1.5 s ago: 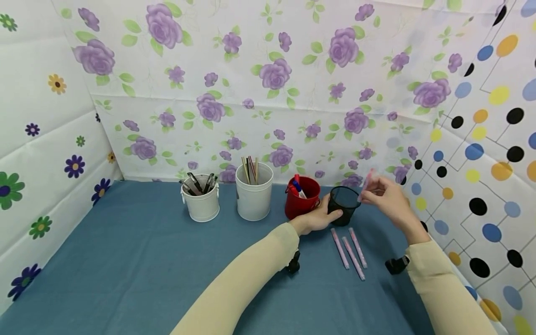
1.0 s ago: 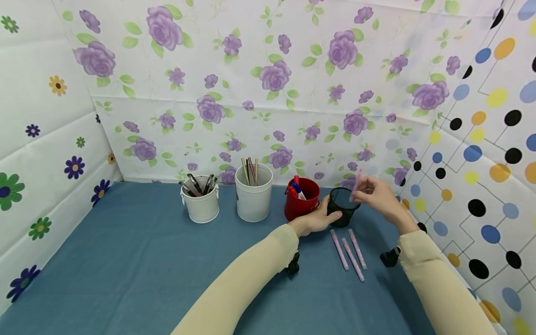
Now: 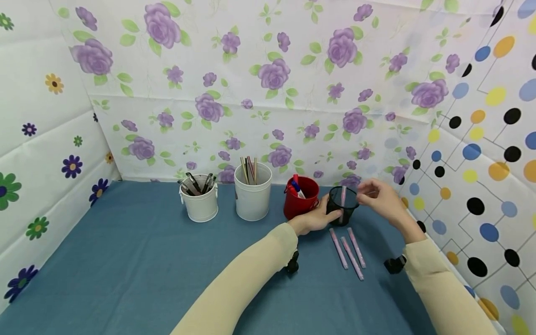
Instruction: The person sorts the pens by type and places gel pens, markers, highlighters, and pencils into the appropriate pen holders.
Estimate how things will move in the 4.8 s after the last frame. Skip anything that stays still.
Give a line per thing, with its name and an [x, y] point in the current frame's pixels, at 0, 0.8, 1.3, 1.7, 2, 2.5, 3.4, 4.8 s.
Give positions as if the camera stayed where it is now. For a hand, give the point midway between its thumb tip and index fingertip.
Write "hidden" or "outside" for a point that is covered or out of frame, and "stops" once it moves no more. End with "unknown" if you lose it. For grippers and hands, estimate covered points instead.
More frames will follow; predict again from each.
pink highlighter: [338, 248] [338, 248] [338, 248] [339, 248] [337, 250] [333, 254] [351, 234] [372, 192]
right hand: [351, 192] [352, 230] [342, 243] [337, 248] [334, 255] [335, 258] [349, 241] [362, 198]

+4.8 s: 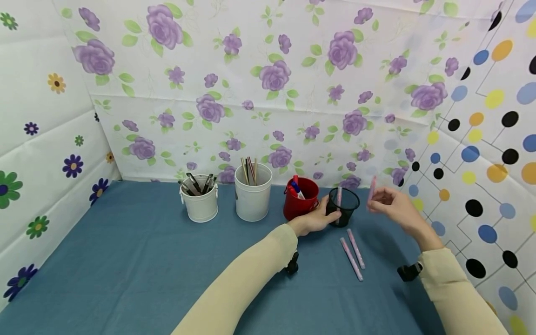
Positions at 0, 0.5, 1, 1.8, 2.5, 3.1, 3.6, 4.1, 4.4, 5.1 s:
pink highlighter: [372, 194] [355, 183] [337, 201] hidden hidden hidden hidden hidden hidden hidden
pink highlighter: [352, 259] [352, 259] [352, 259] [352, 259] [352, 259] [348, 259] [347, 263] [346, 264] [349, 258] [368, 232]
right hand: [362, 200] [346, 190] [343, 191] [357, 216] [354, 240] [343, 252] [342, 259] [343, 260] [347, 254] [365, 229]

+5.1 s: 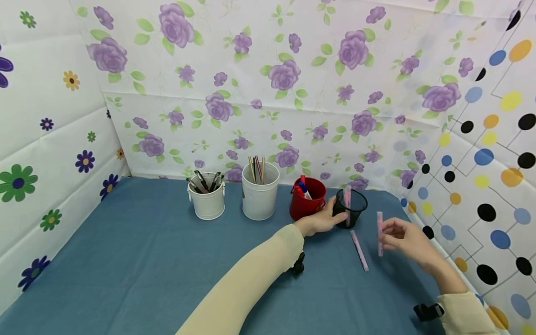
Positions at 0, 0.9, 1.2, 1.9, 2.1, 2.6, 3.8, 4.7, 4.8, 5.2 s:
pink highlighter: [380, 234] [382, 202] [377, 192] [359, 186] [357, 189] [352, 202] hidden hidden hidden hidden
right hand: [373, 230] [376, 198] [371, 189] [354, 184] [352, 185] [350, 187] [363, 230] [349, 247] [349, 248] [350, 254]

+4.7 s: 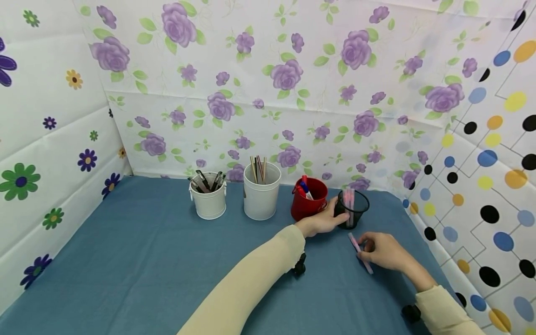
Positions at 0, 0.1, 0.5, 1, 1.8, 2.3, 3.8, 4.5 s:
pink highlighter: [360, 253] [361, 254] [361, 259] [364, 255] [377, 239] [387, 222] [370, 184] [358, 190]
right hand: [350, 248] [350, 249] [351, 255] [354, 252] [368, 235] [379, 219] [362, 182] [352, 186]

